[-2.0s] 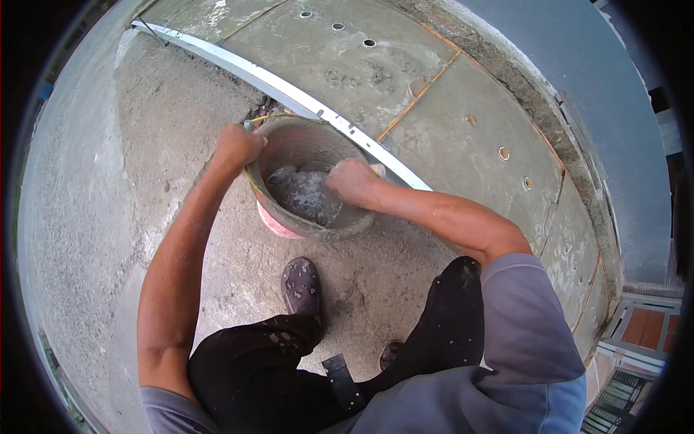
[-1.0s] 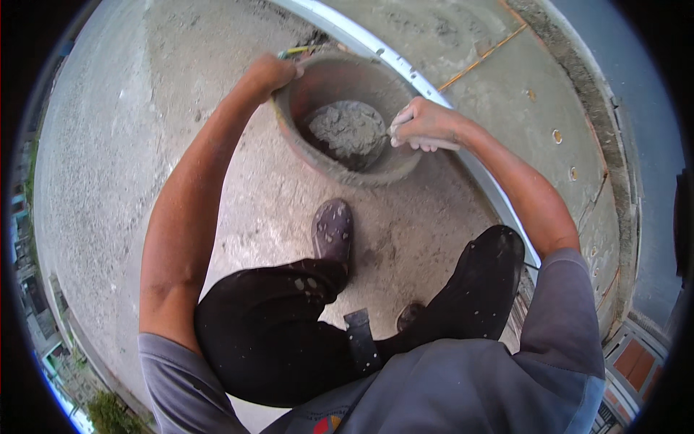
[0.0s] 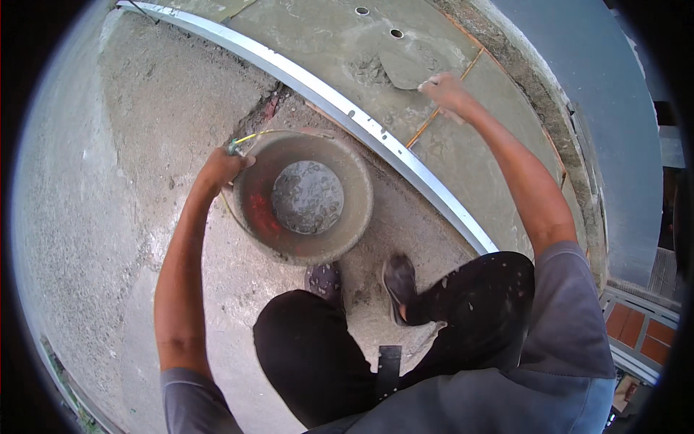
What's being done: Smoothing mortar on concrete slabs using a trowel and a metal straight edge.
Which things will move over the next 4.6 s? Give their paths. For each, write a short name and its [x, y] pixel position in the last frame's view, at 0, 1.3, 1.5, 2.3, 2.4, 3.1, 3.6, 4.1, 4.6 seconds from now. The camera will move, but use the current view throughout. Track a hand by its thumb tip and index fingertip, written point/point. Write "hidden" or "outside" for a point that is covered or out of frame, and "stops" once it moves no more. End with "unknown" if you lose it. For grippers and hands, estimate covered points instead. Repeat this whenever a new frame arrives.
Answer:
wooden-handled trowel: [406, 72] [388, 103] [379, 87] [397, 71] [399, 68] [397, 83] [427, 50] [434, 50] [432, 59]
left hand: [252, 159]/[245, 164] [249, 73]/[227, 80] [242, 81]/[222, 89] [229, 86]/[214, 99] [229, 89]/[213, 100] [232, 88]/[217, 100] [230, 94]/[215, 105] stops
right hand: [425, 87]/[432, 96] [419, 117]/[423, 118] [408, 100]/[411, 101] [421, 79]/[426, 87] [421, 77]/[427, 85] [423, 98]/[427, 106] [443, 64]/[449, 71] [448, 61]/[456, 71] [445, 69]/[452, 81]

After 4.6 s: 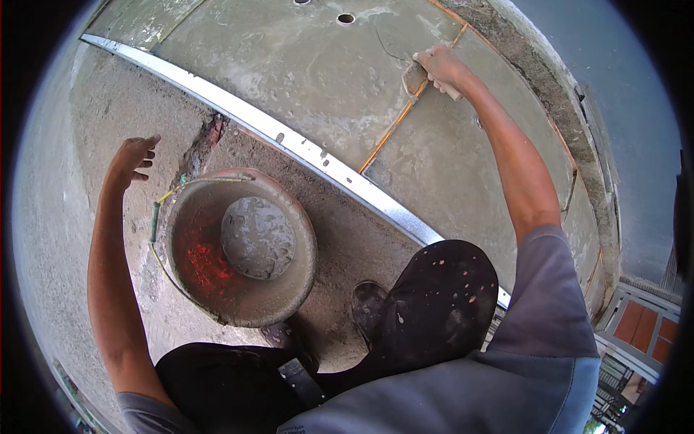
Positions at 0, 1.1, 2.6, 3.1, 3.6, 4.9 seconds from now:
wooden-handled trowel: [398, 44] [349, 110] [349, 110] [355, 113] [337, 116] [324, 70]
right hand: [416, 54]/[427, 69] [378, 113]/[386, 117] [392, 130]/[402, 130] [394, 132]/[395, 122] [381, 130]/[389, 127] [343, 80]/[352, 81]

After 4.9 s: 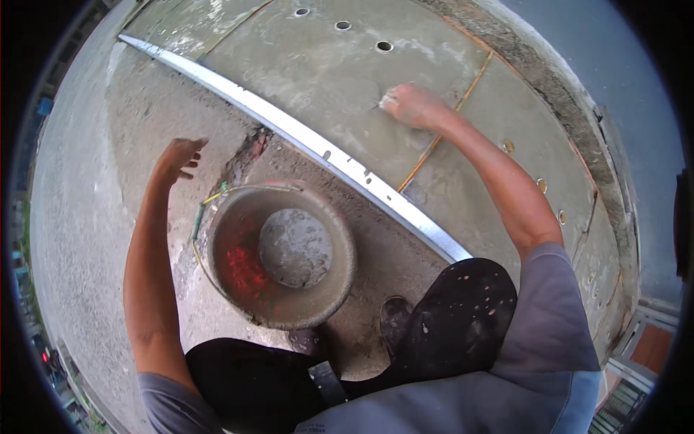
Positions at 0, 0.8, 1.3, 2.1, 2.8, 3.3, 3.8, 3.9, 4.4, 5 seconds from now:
mortar-coated red bucket: [281, 254] [281, 254] [282, 250] [240, 239] [165, 95] [164, 90] [170, 70] [177, 67] [186, 49] [175, 67]
wooden-handled trowel: [367, 94] [445, 46] [405, 120] [301, 175] [212, 98] [203, 110] [288, 39] [308, 38] [225, 50] [221, 107]
left hand: [206, 138]/[199, 149] [204, 154]/[198, 168] [200, 223]/[220, 240] [147, 222]/[156, 211] [149, 58]/[149, 68] [152, 58]/[153, 67] [155, 38]/[153, 47] [160, 31]/[157, 41] [169, 27]/[164, 39] [161, 42]/[159, 54]
right hand: [385, 105]/[392, 106] [457, 55]/[469, 56] [426, 112]/[428, 107] [367, 188]/[370, 177] [245, 86]/[250, 81] [227, 106]/[242, 107] [316, 39]/[332, 44] [340, 44]/[354, 48] [254, 67]/[254, 63] [239, 111]/[254, 105]

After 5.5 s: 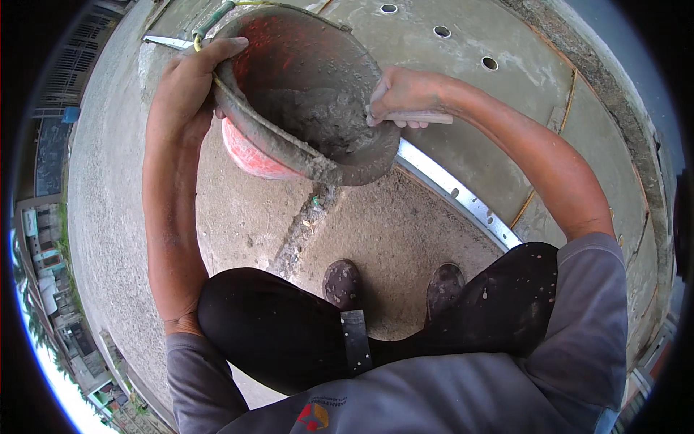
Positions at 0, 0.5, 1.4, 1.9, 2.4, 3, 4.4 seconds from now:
mortar-coated red bucket: [306, 98] [327, 84] [335, 80] [333, 85] [330, 101] [316, 109] [319, 103]
wooden-handled trowel: [338, 117] [395, 94] [531, 49] [525, 33] [358, 91] [351, 133] [554, 46]
left hand: [237, 40]/[238, 55] [252, 21]/[256, 34] [264, 16]/[269, 27] [283, 10]/[274, 33] [300, 3]/outside [265, 40]/[264, 54] [248, 42]/[257, 47]
right hand: [377, 117]/[389, 122] [446, 112]/[452, 119] [556, 59]/[562, 62] [563, 76]/[568, 78] [388, 101]/[391, 98] [389, 141]/[404, 147] [566, 71]/[575, 71]

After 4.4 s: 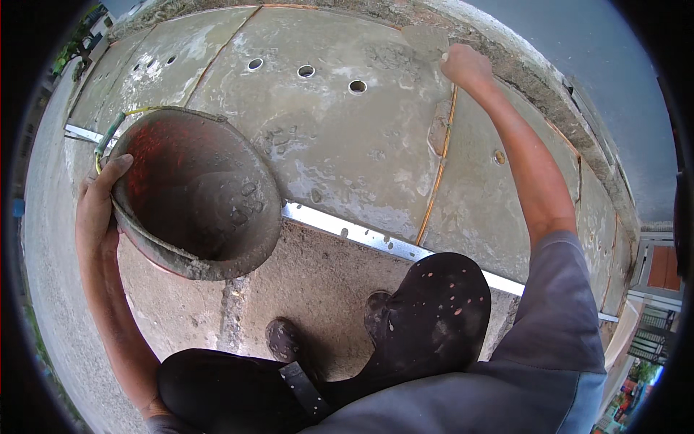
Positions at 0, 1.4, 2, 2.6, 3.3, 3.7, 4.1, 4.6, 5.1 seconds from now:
wooden-handled trowel: [426, 42] [380, 58] [382, 56] [404, 58] [416, 53] [443, 57] [423, 75] [420, 93] [404, 69]
left hand: [124, 158]/[135, 156] [120, 155]/[133, 149] [118, 155]/[131, 151] [114, 156]/[127, 150] [118, 159]/[131, 154] [118, 154]/[132, 151] [116, 148]/[131, 148] stops
right hand: [444, 63]/[455, 58] [393, 67]/[407, 76] [394, 69]/[409, 78] [415, 65]/[431, 75] [429, 65]/[440, 77] [448, 62]/[458, 76] [435, 85]/[449, 97] [436, 105]/[450, 118] [419, 79]/[430, 92]

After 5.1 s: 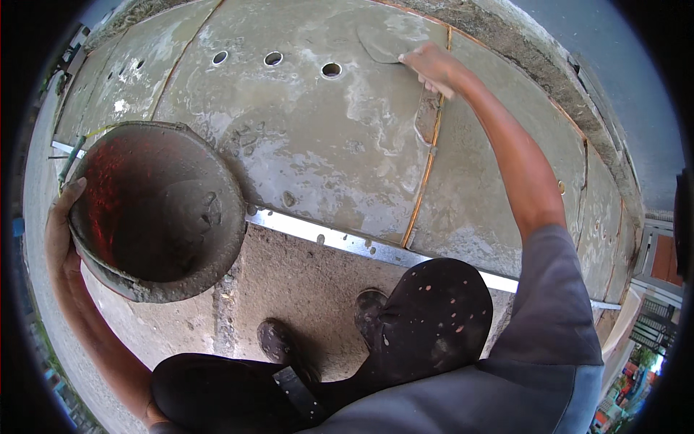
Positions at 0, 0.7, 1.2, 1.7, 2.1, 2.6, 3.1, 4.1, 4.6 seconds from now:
wooden-handled trowel: [382, 46] [379, 40] [392, 44] [385, 65] [371, 51] [355, 24] [383, 27] [396, 33] [421, 40]
left hand: [79, 180]/[94, 173] [82, 185]/[96, 179] [85, 177]/[100, 170] [79, 176]/[97, 169] [85, 171]/[100, 164] [81, 177]/[96, 169] [84, 169]/[103, 157] unknown
right hand: [400, 56]/[415, 70] [392, 46]/[412, 59] [411, 53]/[431, 67] [409, 73]/[427, 88] [392, 56]/[413, 67] [371, 32]/[387, 44] [400, 37]/[403, 50] [404, 51]/[410, 57] [409, 46]/[411, 47]

